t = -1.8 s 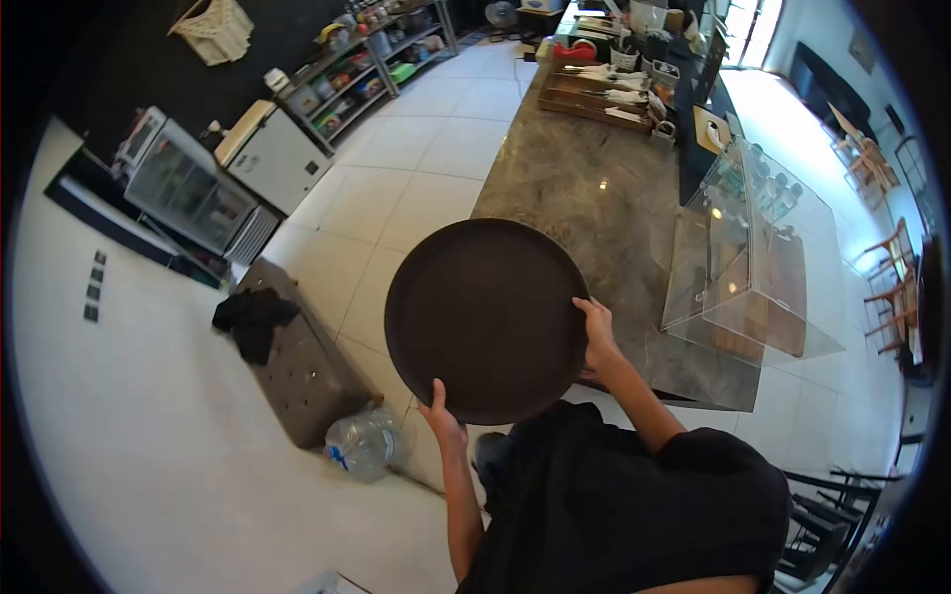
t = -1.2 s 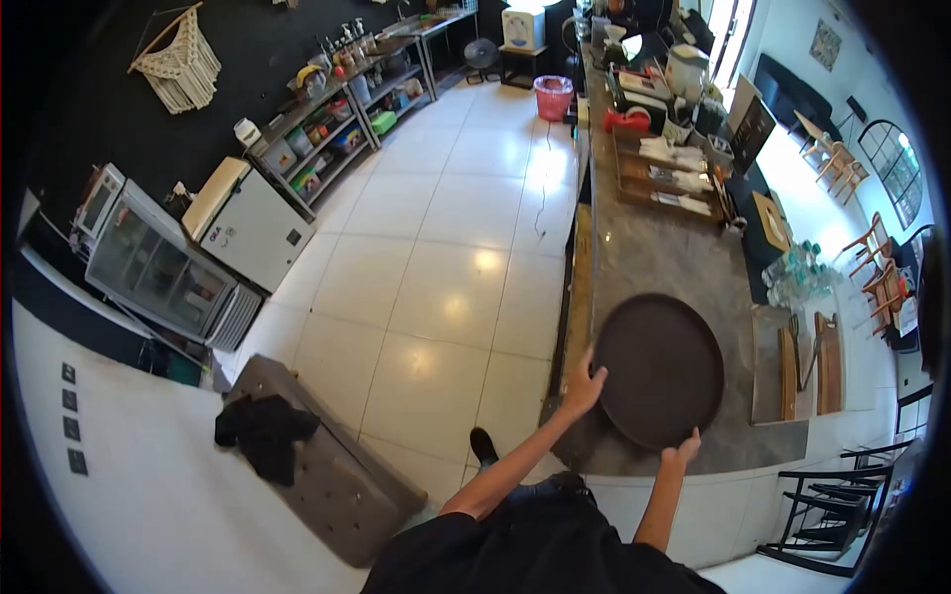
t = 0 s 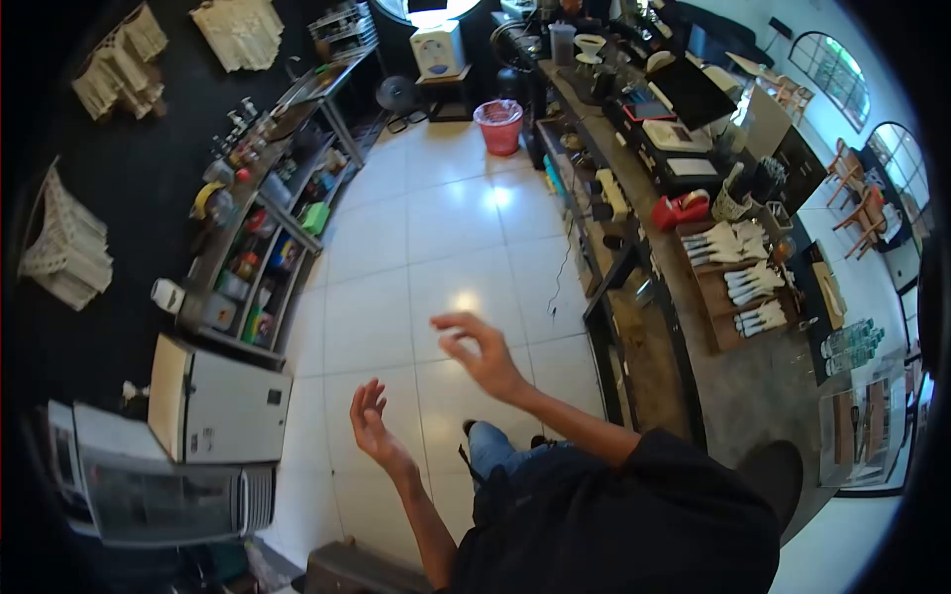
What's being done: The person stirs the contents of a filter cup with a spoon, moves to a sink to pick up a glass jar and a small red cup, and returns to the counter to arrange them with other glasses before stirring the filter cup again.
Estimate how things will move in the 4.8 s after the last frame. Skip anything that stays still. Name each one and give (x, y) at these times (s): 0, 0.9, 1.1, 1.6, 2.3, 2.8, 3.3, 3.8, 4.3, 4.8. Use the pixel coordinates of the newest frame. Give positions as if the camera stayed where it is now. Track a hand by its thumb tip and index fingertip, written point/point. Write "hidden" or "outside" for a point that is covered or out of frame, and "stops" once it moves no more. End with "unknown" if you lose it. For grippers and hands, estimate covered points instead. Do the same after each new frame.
left hand: (370, 409)/(364, 385) (442, 99)/(447, 97) (449, 86)/(451, 83) (514, 60)/(518, 61) (555, 55)/(560, 57) (567, 56)/(571, 61) (573, 46)/(576, 50) stops
right hand: (445, 341)/(437, 323) (519, 123)/(519, 122) (521, 79)/(521, 79) (557, 48)/(557, 48) (605, 50)/(618, 58) (602, 54)/(609, 59) (611, 45)/(616, 50) (608, 24)/(611, 32) (601, 40)/(605, 45) (612, 47)/(611, 55)

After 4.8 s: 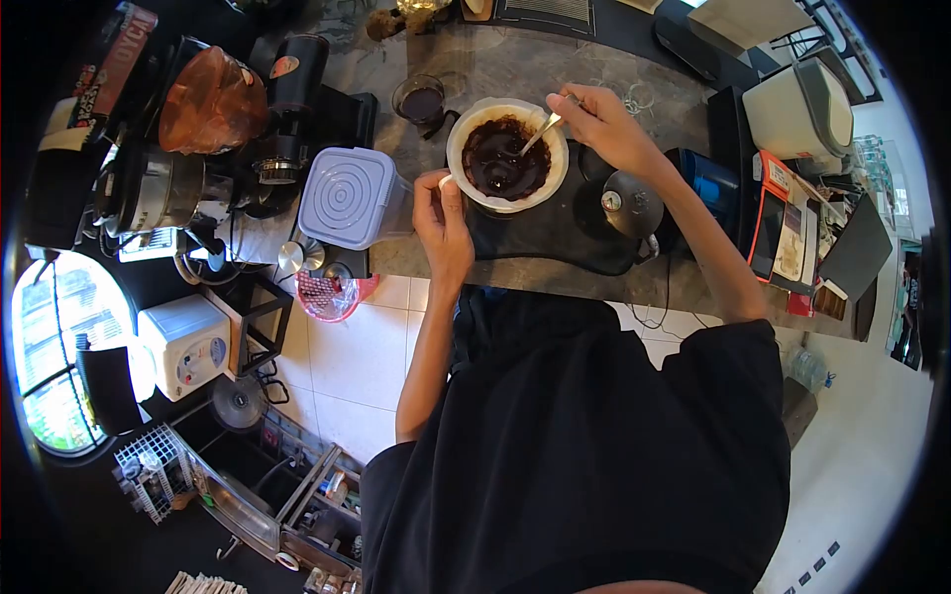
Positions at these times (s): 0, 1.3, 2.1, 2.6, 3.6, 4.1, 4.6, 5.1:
long metal spoon: (538, 135) (529, 148) (546, 130) (543, 125) (535, 110) (531, 113) (529, 116) (539, 113)
right hand: (550, 101)/(560, 122) (544, 147)/(558, 133) (570, 101)/(579, 115) (510, 143)/(520, 123) (545, 89)/(560, 83) (515, 137)/(517, 120) (523, 106)/(537, 99) (558, 71)/(560, 81)

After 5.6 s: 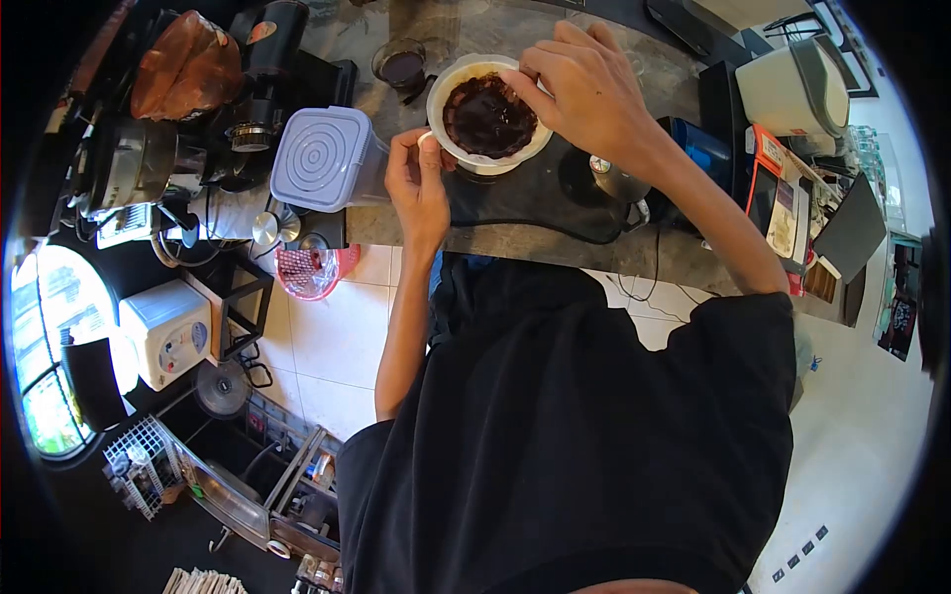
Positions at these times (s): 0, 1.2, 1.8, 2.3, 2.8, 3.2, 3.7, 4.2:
long metal spoon: (510, 92) (556, 50) (517, 71) (541, 80) (474, 10) (413, 46) hidden hidden
left hand: (432, 138)/(438, 137) (430, 132)/(436, 129) (429, 132)/(433, 126) (426, 139)/(424, 124) (415, 173)/(409, 157) (394, 225)/(397, 213) (351, 379)/(354, 374) (398, 591)/(400, 590)
right hand: (507, 77)/(535, 72) (622, 30)/(628, 45) (544, 88)/(559, 76) (593, 71)/(610, 72) outside/(525, 5) (416, 32)/(437, 24) unknown

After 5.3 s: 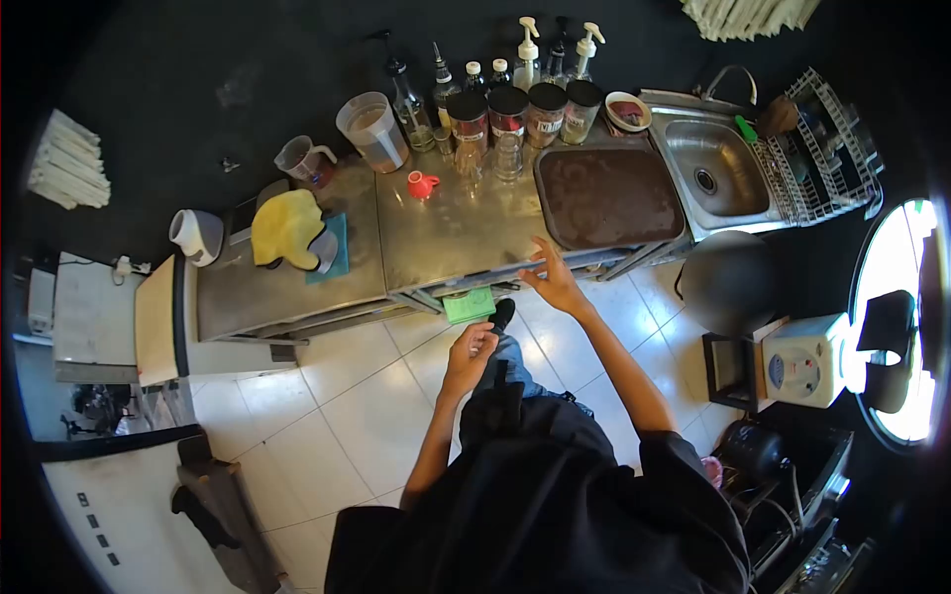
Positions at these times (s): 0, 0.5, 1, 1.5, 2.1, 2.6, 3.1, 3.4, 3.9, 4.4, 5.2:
small red cup: (421, 186) (421, 186) (421, 186) (421, 186) (421, 186) (420, 208) (613, 312) (604, 493) (594, 559) outside outside
clear drinking glass: (508, 162) (508, 162) (504, 176) (489, 202) (448, 222) (420, 243) (527, 265) (622, 412) (631, 548) outside outside
clear drinking glass: (508, 153) (508, 153) (510, 168) (498, 189) (457, 214) (428, 237) (528, 274) (622, 426) (627, 561) outside outside
clear drinking glass: (508, 144) (508, 144) (519, 167) (510, 182) (469, 213) (439, 240) (523, 287) (613, 430) (621, 564) outside outside
left hand: (495, 340)/(492, 326) (490, 186)/(480, 185) (493, 186)/(491, 190) (487, 206)/(493, 203) (430, 215)/(446, 207) (401, 235)/(421, 233) (523, 238)/(540, 249) (631, 408)/(636, 427) (651, 550)/(637, 555) outside outside
right hand: (520, 275)/(533, 236) (491, 168)/(523, 131) (499, 182)/(519, 162) (484, 193)/(492, 180) (469, 183)/(472, 165) (420, 216)/(416, 195) (606, 315)/(601, 303) (606, 493)/(612, 476) (589, 558)/(604, 555) outside outside

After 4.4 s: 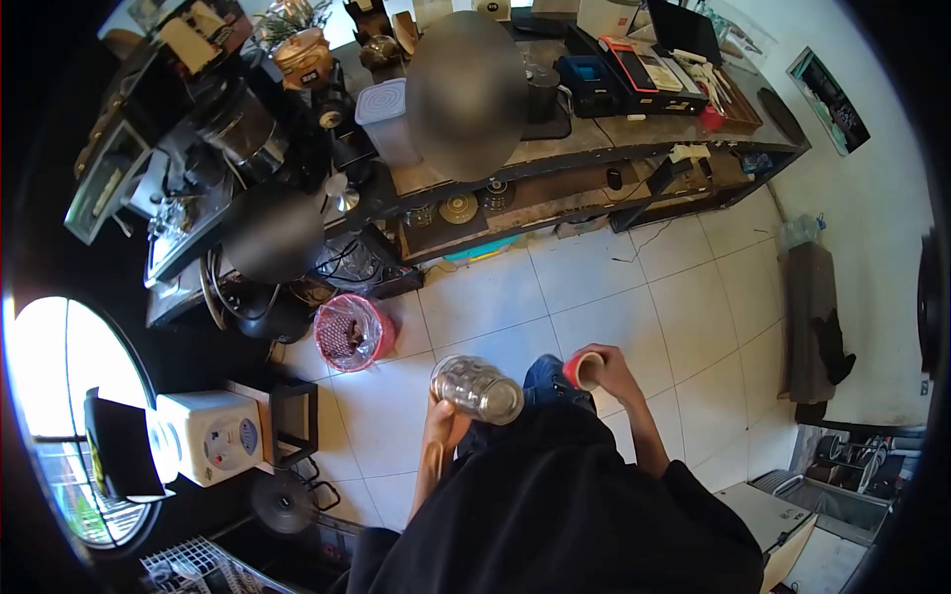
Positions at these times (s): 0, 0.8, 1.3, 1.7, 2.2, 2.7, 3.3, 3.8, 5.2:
small red cup: (584, 370) (552, 33) (528, 67) stops
clear drinking glass: (464, 383) (533, 154) (509, 99) (505, 104) (492, 23) outside (462, 34) (472, 29) (458, 50)
clear drinking glass: (478, 391) (548, 163) (526, 107) (523, 113) (511, 22) outside (465, 30) (483, 21) (485, 38)
clear drinking glass: (495, 398) (568, 157) (544, 96) (545, 101) (532, 2) outside (507, 27) hidden (515, 22)
left hand: (450, 404)/(461, 366) (530, 156)/(523, 154) (505, 98)/(501, 104) (502, 100)/(490, 107) (499, 20)/(486, 24) outside (474, 29)/(464, 29) (488, 27)/(479, 29) (463, 55)/(462, 54)
right hand: (585, 371)/(574, 360) (555, 40)/(548, 35) (532, 64)/(527, 61) (534, 71)/(533, 65) outside (517, 13)/outside (508, 46)/(500, 26) (489, 30)/(483, 4) (492, 44)/(476, 23)

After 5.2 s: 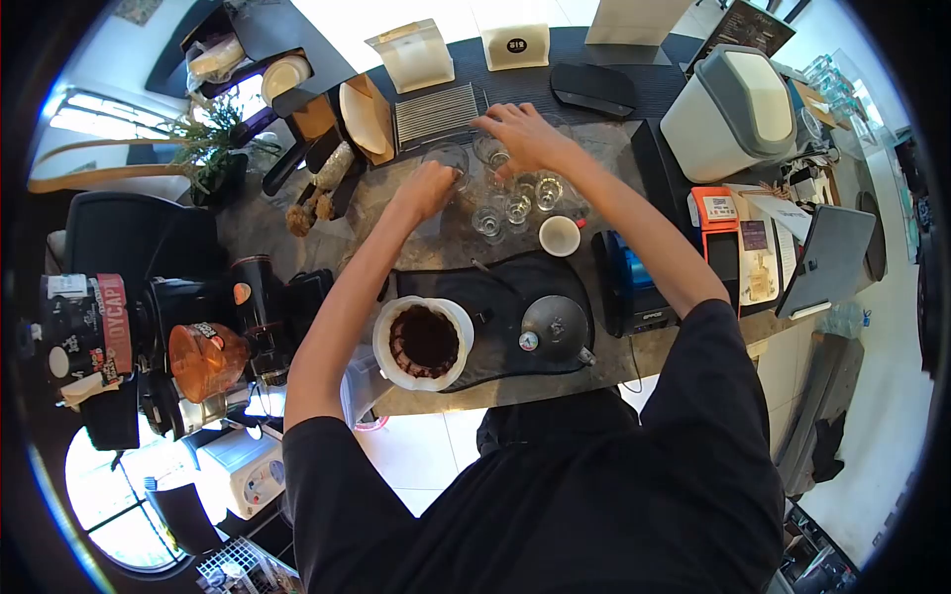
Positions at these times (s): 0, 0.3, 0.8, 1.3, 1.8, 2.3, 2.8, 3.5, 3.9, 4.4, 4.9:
small shot glass: (487, 223) (487, 223) (489, 225) (471, 216) (467, 218) (466, 216) (464, 222) stops
small shot glass: (517, 209) (517, 209) (517, 209) (506, 210) (502, 214) (501, 214) (499, 220) (488, 213) stops
small shot glass: (548, 193) (548, 193) (545, 198) (539, 200) (533, 201) (527, 202) stops
left hand: (453, 190)/(453, 181) (456, 184)/(447, 180) (497, 236)/(498, 197) (466, 225)/(471, 200) (468, 222)/(467, 202) (459, 228)/(452, 221) (460, 238)/(456, 222) (447, 203)/(443, 177) (450, 195)/(441, 181) (443, 195)/(435, 185) (445, 197)/(447, 159)
right hand: (504, 167)/(476, 123) (528, 151)/(528, 130) (541, 212)/(531, 179) (509, 223)/(506, 191) (508, 220)/(503, 191) (518, 215)/(522, 196) (509, 226)/(502, 207) (491, 187)/(492, 166) (498, 174)/(495, 165) (500, 178)/(491, 157) (534, 175)/(520, 125)

